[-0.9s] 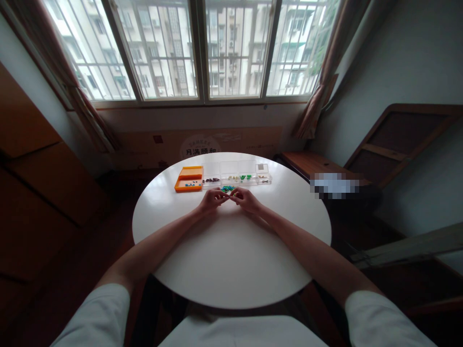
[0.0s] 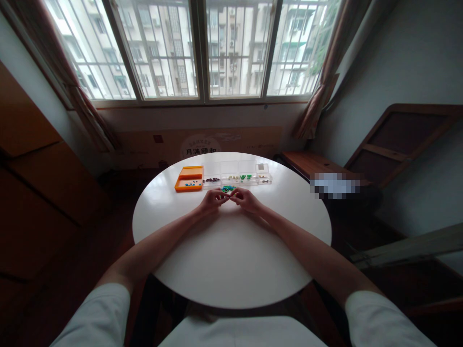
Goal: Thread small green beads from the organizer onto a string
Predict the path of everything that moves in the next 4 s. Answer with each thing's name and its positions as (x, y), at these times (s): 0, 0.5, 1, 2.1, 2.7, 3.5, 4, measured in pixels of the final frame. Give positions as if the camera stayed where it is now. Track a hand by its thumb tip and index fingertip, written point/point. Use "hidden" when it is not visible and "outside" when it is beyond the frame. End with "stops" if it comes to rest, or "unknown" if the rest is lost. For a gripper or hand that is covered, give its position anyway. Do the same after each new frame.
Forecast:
left hand: (230, 199)/(231, 197) (230, 199)/(231, 197) (231, 198)/(231, 197) (204, 180)/(204, 177) (220, 198)/(222, 196) stops

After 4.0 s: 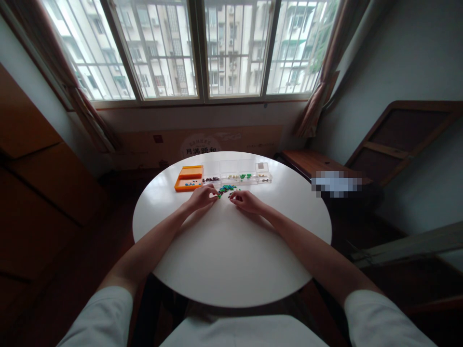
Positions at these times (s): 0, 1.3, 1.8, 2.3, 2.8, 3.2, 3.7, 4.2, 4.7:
left hand: (218, 198)/(220, 196) (226, 198)/(224, 199) (226, 199)/(226, 198) (226, 198)/(227, 198) (228, 198)/(227, 197) (227, 198)/(228, 198) (226, 199)/(227, 197) (229, 199)/(228, 201) (229, 200)/(228, 201)

